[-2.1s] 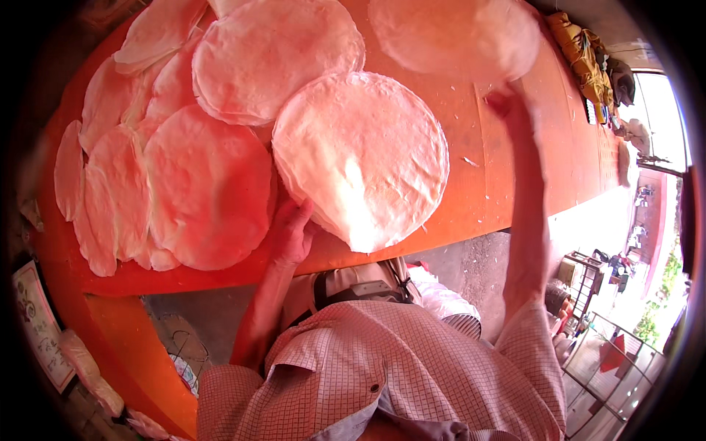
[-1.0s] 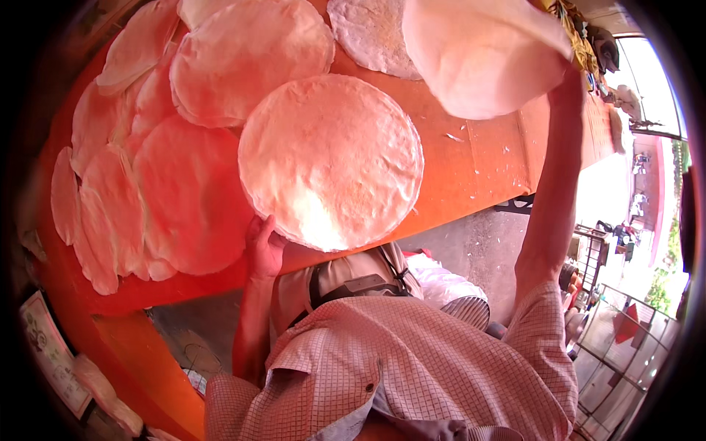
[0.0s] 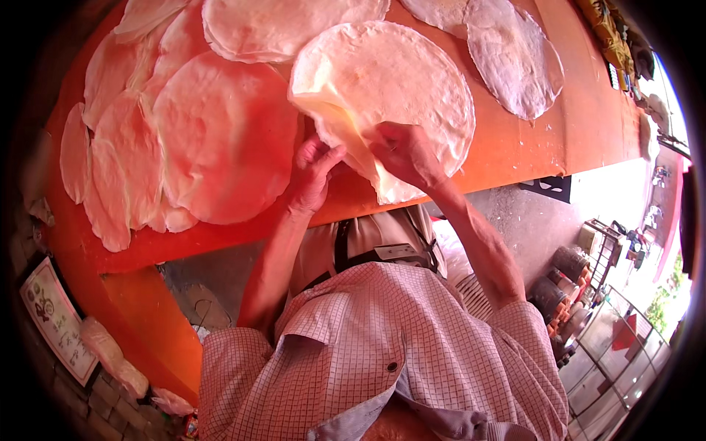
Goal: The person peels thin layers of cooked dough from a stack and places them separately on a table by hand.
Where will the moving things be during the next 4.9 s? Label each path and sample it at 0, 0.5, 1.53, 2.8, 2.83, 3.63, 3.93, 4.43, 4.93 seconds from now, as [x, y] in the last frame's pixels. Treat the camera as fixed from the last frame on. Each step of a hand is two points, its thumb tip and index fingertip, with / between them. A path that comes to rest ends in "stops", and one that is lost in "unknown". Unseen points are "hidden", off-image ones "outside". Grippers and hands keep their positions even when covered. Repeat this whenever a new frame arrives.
stack of round dough sheets: [383, 105] [361, 122] [394, 108] [391, 110] [391, 110] [380, 114] [331, 152] [345, 127] [495, 95]
thin round dough sheet: [381, 99] [433, 60] [545, 37] stops
thin round dough sheet: hidden hidden [394, 99] [525, 155] stops
thin round dough sheet: hidden hidden hidden hidden hidden [370, 113] [382, 96] [487, 72] [473, 74]
left hand: [340, 147]/[345, 132] [301, 154]/[297, 139] [340, 137]/[338, 128] [340, 146]/[342, 131] [343, 143]/[345, 128] [318, 157]/[317, 143] [276, 173]/[273, 156] [260, 172]/[249, 147] [489, 106]/[481, 74]
right hand: [374, 146]/[371, 137] [486, 60]/[474, 57] [382, 128]/[375, 124] [402, 147]/[396, 119] [389, 152]/[383, 122] [354, 151]/[350, 146] [418, 85]/[410, 85] [550, 73]/[563, 71] [489, 62]/[472, 58]

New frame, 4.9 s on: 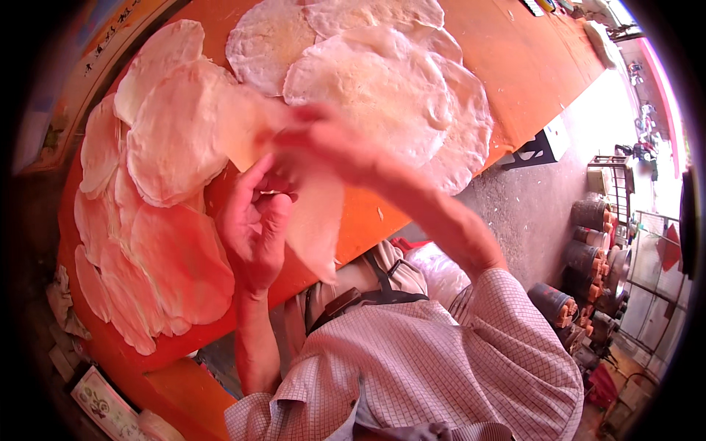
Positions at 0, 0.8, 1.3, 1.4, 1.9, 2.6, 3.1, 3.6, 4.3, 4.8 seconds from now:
stack of round dough sheets: [289, 176] [398, 66] [347, 91] stops
stack of round dough sheets: [182, 132] [182, 132] [182, 132] [185, 136] [144, 159] [212, 196] [219, 190] [233, 191] [239, 199] [235, 221]
thin round dough sheet: hidden hidden hidden hidden hidden hidden [218, 188] [225, 179] [333, 24] [284, 63]
left hand: [277, 199]/[269, 165] [282, 254]/[278, 242] [236, 301]/[235, 291] [230, 303]/[231, 293] [201, 253]/[221, 240] [187, 240]/[201, 221] [203, 241]/[210, 225] [209, 247]/[213, 237] [207, 266]/[213, 250] [213, 250]/[217, 240]
right hand: [279, 142]/[272, 144] [431, 99]/[444, 85] [238, 126]/[252, 134] [233, 135]/[246, 136] [160, 144]/[163, 140] [209, 251]/[213, 225] [201, 232]/[202, 218] [203, 218]/[209, 210] outside [222, 225]/[222, 215]

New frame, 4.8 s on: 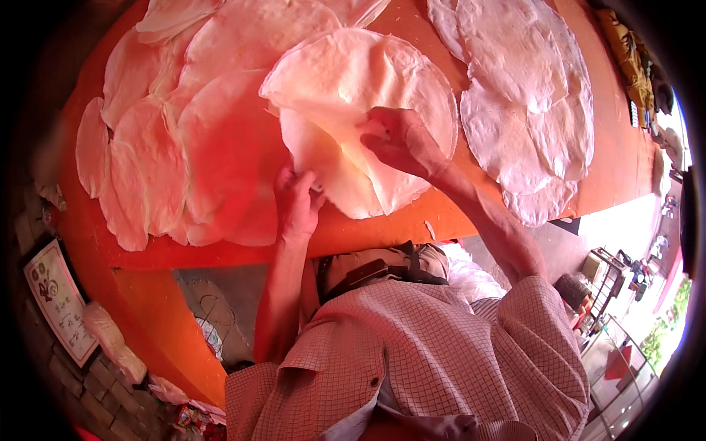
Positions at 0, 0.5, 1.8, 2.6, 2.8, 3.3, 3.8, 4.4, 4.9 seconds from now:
stack of round dough sheets: [353, 149] [368, 150] [369, 153] [365, 156] [367, 156] [365, 164] [362, 168] [362, 166] [368, 153]
thin round dough sheet: [364, 105] [523, 49] outside outside outside [488, 10] [499, 24] [490, 8] [518, 1]
left hand: [310, 169]/[314, 158] [279, 189]/[283, 175] [279, 182]/[281, 172] [271, 182]/[275, 178] [268, 186]/[273, 184] [268, 187]/[273, 186] [264, 188]/[270, 190] [265, 189]/[270, 193] [268, 181]/[273, 171]
right hand: [356, 149]/[355, 137] outside [491, 21]/[500, 12] [504, 20]/[513, 15] outside [529, 16]/[543, 17] [557, 41]/[564, 38] outside [450, 32]/[456, 29]

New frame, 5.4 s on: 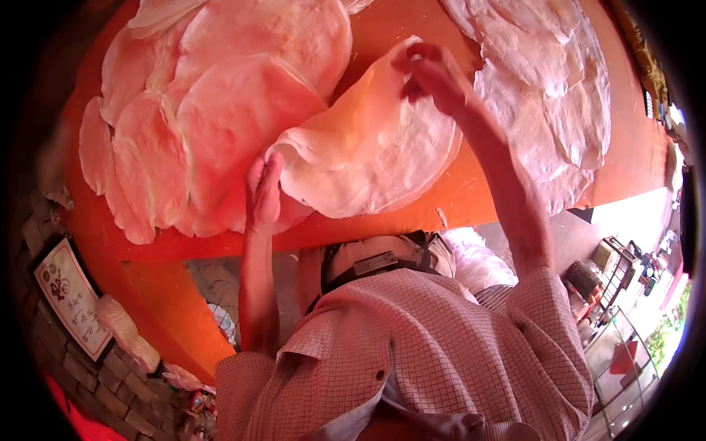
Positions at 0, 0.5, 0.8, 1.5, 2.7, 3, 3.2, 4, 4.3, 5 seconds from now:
stack of round dough sheets: [370, 149] [369, 164] [377, 165] [337, 137] [467, 117] [478, 96] [462, 100] outside outside outside
thin round dough sheet: [353, 121] [333, 135] [344, 134] [524, 167] [532, 37] [532, 37] [532, 37] [532, 37] [532, 37] hidden
left hand: [275, 156]/[283, 145] [293, 178]/[301, 160] [303, 165]/[306, 155] [245, 167]/[247, 153] [469, 164]/[485, 136] [471, 163]/[496, 141] [471, 192]/[498, 173] [405, 159]/[387, 104] [380, 153]/[366, 114] [322, 164]/[310, 143]
right hand: [397, 60]/[399, 65] [363, 94]/[358, 102] [366, 104]/[357, 98] [608, 152]/[603, 119] [463, 108]/[448, 93] [442, 68]/[426, 82] [440, 97]/[426, 105] unknown

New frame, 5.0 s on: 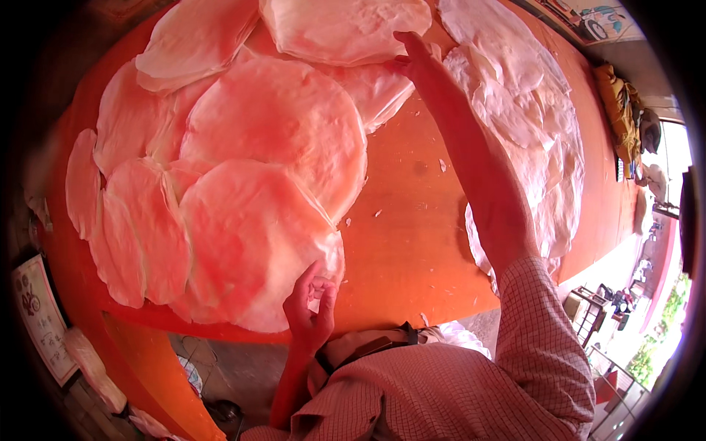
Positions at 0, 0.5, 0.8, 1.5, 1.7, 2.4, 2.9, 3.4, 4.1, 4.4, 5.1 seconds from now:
stack of round dough sheets: [345, 26] [347, 22] [362, 59] [414, 242] [423, 232] [343, 236] [368, 260] [330, 242] [340, 244] [331, 236] [323, 234]
thin round dough sheet: hidden hidden hidden hidden [426, 223] [501, 175] [508, 225] stops
thin round dough sheet: hidden hidden hidden hidden hidden hidden [374, 259] [481, 237] [526, 244] [520, 249] [520, 232]
left hand: [331, 287]/[319, 265] [322, 283]/[315, 263] [317, 245]/[334, 234] [372, 254]/[374, 226] [371, 249]/[368, 223] [280, 280]/[271, 255] [327, 318]/[320, 272] [261, 288]/[256, 262] [261, 295]/[263, 266] [253, 284]/[255, 261] [232, 286]/[247, 259]
right hand: [399, 32]/[402, 41] [374, 16]/[375, 20] outside [443, 265]/[467, 231] [401, 270]/[407, 261] [574, 191]/[573, 190] [374, 312]/[383, 273] [541, 260]/[537, 253] [546, 282]/[560, 260] [534, 285]/[543, 266] [536, 242]/[547, 236]

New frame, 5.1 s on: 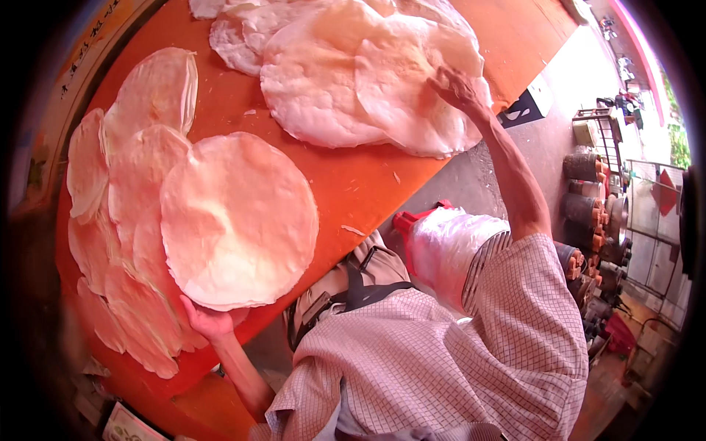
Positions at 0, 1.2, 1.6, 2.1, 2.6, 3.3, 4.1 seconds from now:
stack of round dough sheets: [239, 220] [228, 253] [240, 243] [238, 245] [237, 248] [218, 262] [250, 255]
thin round dough sheet: [414, 86] hidden [394, 64] [394, 64] hidden hidden hidden
thin round dough sheet: hidden [211, 245] [366, 152] [360, 146] [333, 142] [333, 142] hidden
thin round dough sheet: hidden hidden hidden hidden hidden [214, 259] [273, 144]
left hand: [181, 298]/[188, 274] [190, 296]/[184, 283] [197, 305]/[197, 290] [202, 309]/[198, 294] [191, 317]/[195, 294] [197, 300]/[202, 285] [206, 309]/[204, 301]
right hand: [435, 80]/[446, 67] [339, 105]/[337, 113] [459, 92]/[459, 93] [431, 111]/[436, 116] [379, 67]/[376, 66] [217, 300]/[211, 283] [275, 42]/[258, 36]

